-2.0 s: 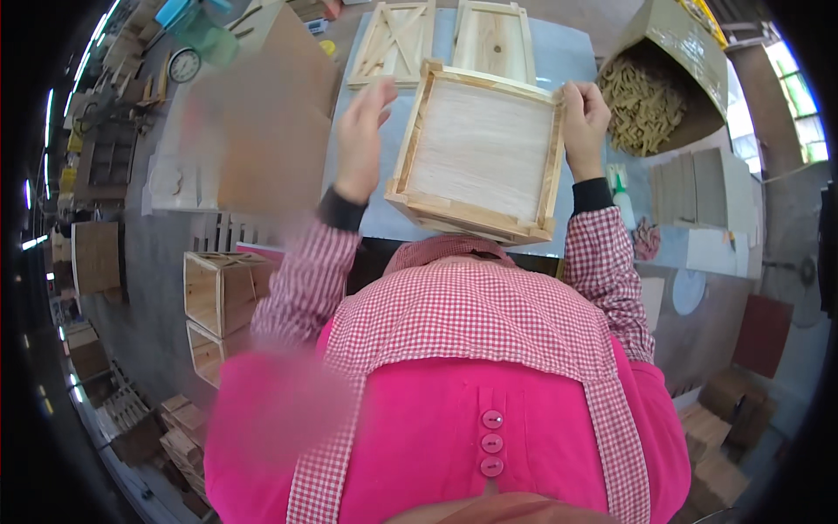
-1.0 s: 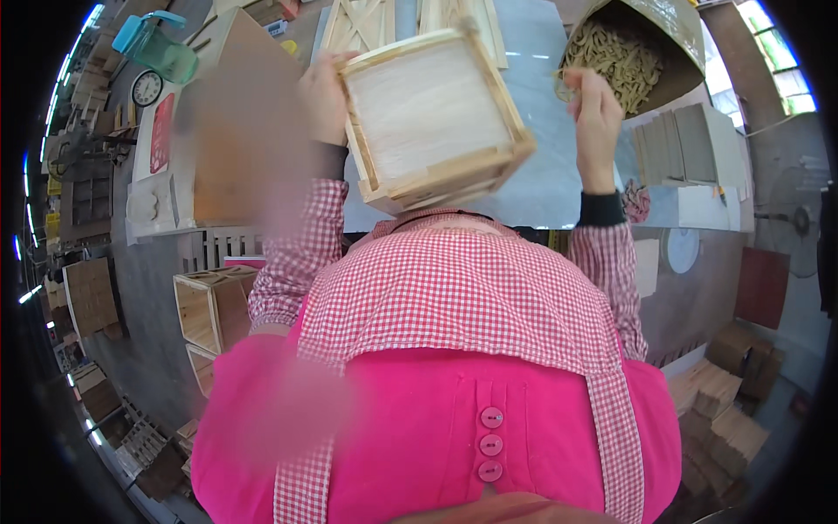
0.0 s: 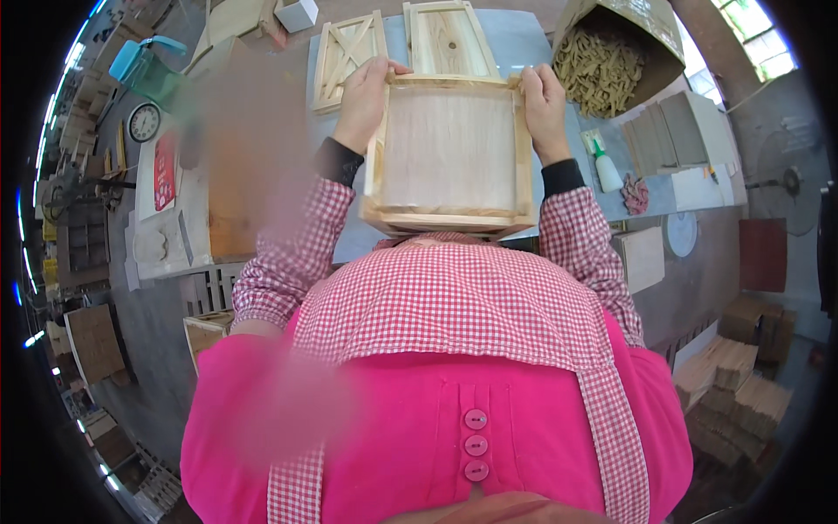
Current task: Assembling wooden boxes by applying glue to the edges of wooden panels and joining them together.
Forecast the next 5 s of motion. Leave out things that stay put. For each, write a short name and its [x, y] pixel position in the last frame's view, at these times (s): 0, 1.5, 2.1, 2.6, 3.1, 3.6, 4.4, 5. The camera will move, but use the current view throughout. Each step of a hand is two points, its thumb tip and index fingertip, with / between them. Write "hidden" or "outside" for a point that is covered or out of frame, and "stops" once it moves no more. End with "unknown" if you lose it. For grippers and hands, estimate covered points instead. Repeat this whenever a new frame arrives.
wooden box: [449, 155] [474, 150] [466, 153] [449, 162] [411, 179] [402, 195] [436, 142] [436, 142]
tan rubber band: hidden hidden hidden hidden hidden [530, 116] [442, 158] [447, 145]
left hand: [388, 60]/[410, 71] [350, 137]/[374, 139] [390, 62]/[411, 70] [369, 78]/[390, 85] [315, 91]/[334, 95] [297, 97]/[314, 98] [425, 172]/[408, 148] [353, 179]/[346, 168]
right hand: [526, 76]/[532, 95] [541, 70]/[540, 86] [532, 70]/[530, 81] [520, 70]/[514, 76] [521, 83]/[511, 85] [524, 125]/[527, 129] [503, 164]/[515, 154] [551, 150]/[578, 151]

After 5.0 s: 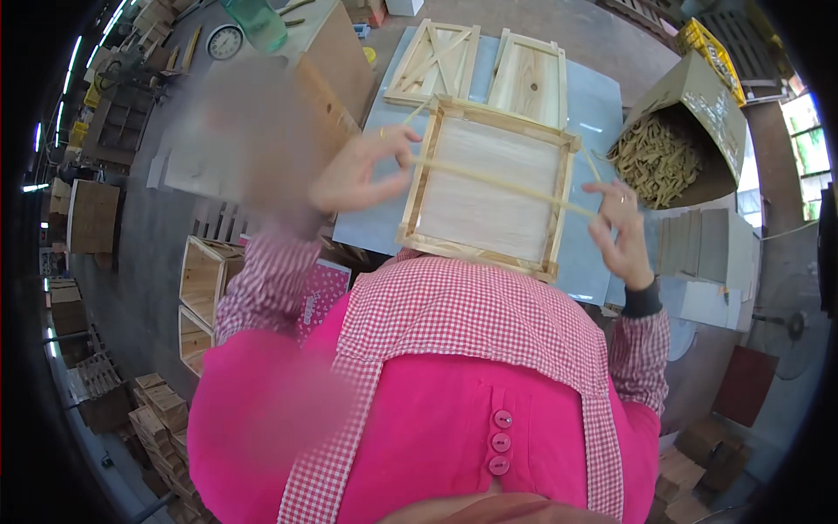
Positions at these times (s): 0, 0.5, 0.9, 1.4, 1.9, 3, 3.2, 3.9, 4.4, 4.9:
wooden box: [487, 187] [487, 187] [493, 168] [494, 159] [527, 170] [534, 177] [528, 171] [494, 177] [510, 169] [510, 170]
tan rubber band: [500, 183] [474, 231] [479, 216] hidden hidden hidden hidden hidden hidden hidden
tan rubber band: hidden hidden hidden [527, 189] [542, 193] [548, 200] [553, 191] [452, 186] hidden hidden
pink checkered rag: [649, 287] [649, 287] [649, 287] [649, 287] [623, 240] [595, 270] [597, 280] stops
left hand: [404, 179]/[402, 167] [400, 223]/[382, 211] [401, 196]/[405, 168] [375, 188]/[371, 153] [452, 207]/[463, 172] [494, 226]/[510, 188] [513, 198]/[511, 174] [351, 169]/[362, 157] [395, 215]/[406, 213] [434, 59]/[444, 76]
right hand: [588, 223]/[612, 233] [553, 260]/[582, 261] [547, 241]/[556, 221] [617, 256]/[633, 245] [613, 255]/[617, 244] [594, 287]/[598, 272] [561, 236]/[565, 231] [615, 90]/[614, 89] [510, 258]/[495, 224] [431, 166]/[418, 126]

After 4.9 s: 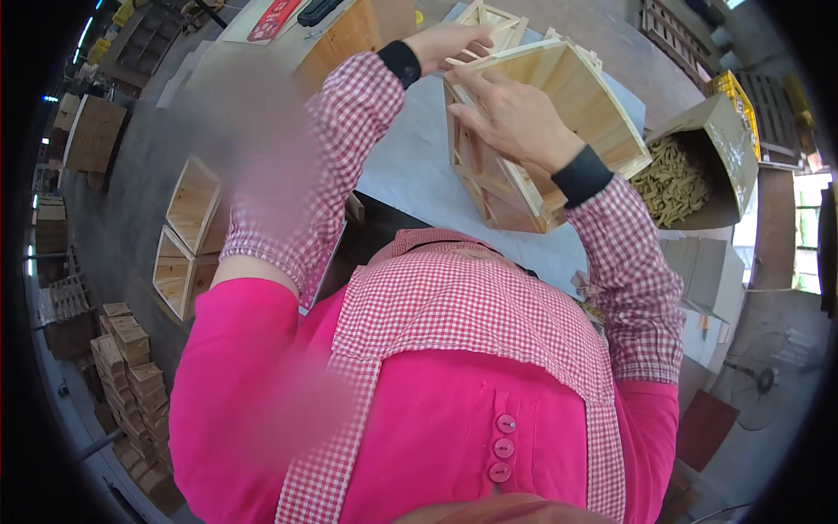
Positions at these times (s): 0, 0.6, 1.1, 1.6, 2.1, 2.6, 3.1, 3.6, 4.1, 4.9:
wooden box: [543, 134] [540, 129] [529, 146] [536, 147] [533, 150] [530, 149] [539, 138] [529, 136] [491, 108] [513, 119]
left hand: [487, 26]/[490, 46] [514, 64]/[502, 54] [535, 73]/[519, 54] [529, 67]/[519, 58] [533, 65]/[520, 56] [535, 66]/[521, 58] [535, 56]/[555, 30] [546, 50]/[564, 35] [600, 103]/[596, 99] [496, 46]/[527, 25]
right hand: [468, 115]/[463, 76] [473, 125]/[465, 101] [567, 75]/[558, 44] [571, 52]/[572, 45] [556, 37]/[552, 57] [554, 38]/[551, 51] [622, 66]/[609, 83] [642, 148]/[620, 147] [612, 120]/[603, 137] [609, 129]/[600, 143]

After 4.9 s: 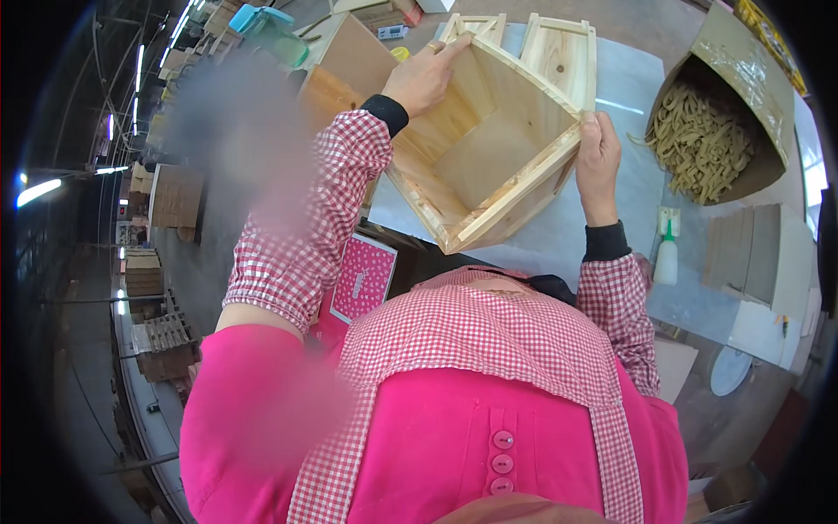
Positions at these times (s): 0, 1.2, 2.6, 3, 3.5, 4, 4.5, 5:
wooden box: [482, 141] [530, 153] [545, 158] [522, 172] [534, 178] [526, 171] [530, 163] [528, 198]
tan rubber band: hidden hidden hidden [484, 209] [498, 217] [517, 210] [529, 220] [502, 233]
left hand: [449, 70]/[468, 36] [493, 76]/[494, 72] [531, 78]/[522, 62] [477, 89]/[498, 100] [478, 151]/[497, 143] [473, 155]/[494, 161] [495, 179]/[505, 177] [458, 175]/[469, 151]
right hand: [587, 116]/[586, 136] [516, 39]/[547, 45] [553, 54]/[565, 35] [577, 250]/[601, 232] [641, 244]/[653, 219] [571, 183]/[591, 161] [556, 172]/[580, 178] [544, 198]/[568, 151]

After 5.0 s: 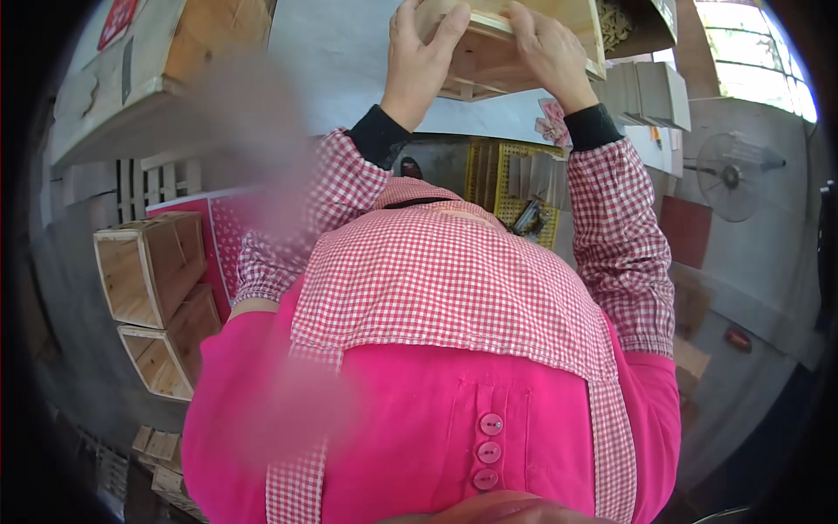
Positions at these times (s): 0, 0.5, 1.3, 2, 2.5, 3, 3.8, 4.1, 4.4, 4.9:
wooden box: [504, 42] [412, 16] [513, 18] [424, 29] [420, 56] [424, 55] [448, 54] [446, 49] [449, 49] [447, 42]
tan rubber band: hidden hidden hidden hidden hidden [501, 65] [493, 71] [519, 79] [483, 79] [495, 61]
tan rubber band: [471, 84] [407, 54] [539, 27] [448, 39] [426, 50] [443, 38] [455, 36] [455, 32] [456, 34] [455, 26]
left hand: [457, 10]/outside outside [532, 6]/outside outside [305, 36]/[289, 15] [472, 100]/[479, 84] [473, 112]/[478, 100] [475, 104]/[480, 92] [477, 105]/[480, 94] [481, 96]/[486, 84]
right hand: [504, 46]/[515, 7] [497, 58]/[488, 71] [463, 69]/[458, 76] [460, 114]/[461, 99] [499, 103]/[501, 92] [490, 107]/[490, 96] [496, 103]/[487, 117] [519, 117]/[509, 132] [482, 132]/[483, 147] [499, 65]/[504, 83]

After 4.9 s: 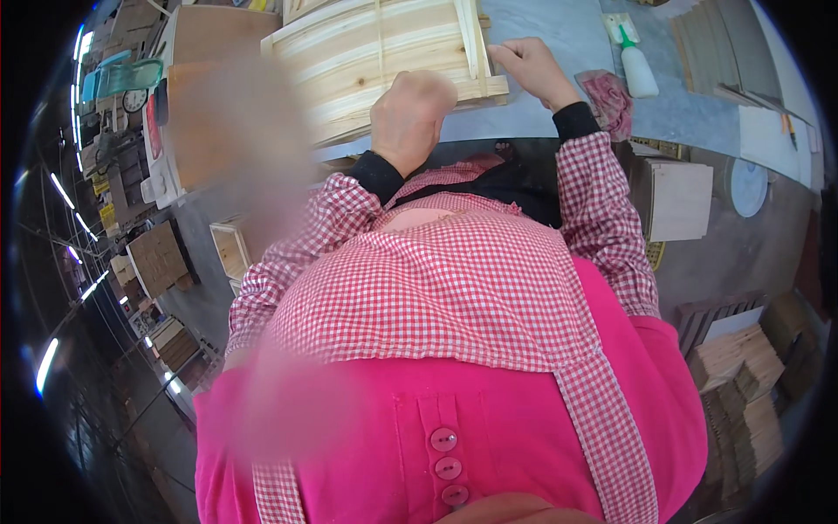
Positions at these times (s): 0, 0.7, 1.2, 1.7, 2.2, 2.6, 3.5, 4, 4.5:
wooden box: [377, 63] [373, 63] [371, 66] [377, 73] [385, 75] [379, 73] [348, 126] [357, 97] [337, 51]
tan rubber band: [482, 46] [482, 31] [485, 19] [495, 24] [503, 34] hidden hidden hidden hidden
tan rubber band: [380, 42] [381, 38] [383, 40] [387, 49] [394, 44] [402, 40] [456, 91] [379, 146] hidden
left hand: [448, 103]/[449, 87] [453, 96]/[451, 82] [452, 93]/[450, 82] [455, 91]/[452, 80] [450, 92]/[448, 80] [438, 120]/[437, 102] [319, 60]/[330, 33] [264, 149]/[283, 107] [282, 160]/[290, 105]
right hand: [491, 48]/[510, 68] [501, 59]/[520, 57] [498, 48]/[512, 54] [508, 52]/[512, 51] [511, 69]/[514, 67] [489, 82]/[482, 60] [505, 84]/[503, 73] [505, 35]/[491, 30] [523, 58]/[505, 52]

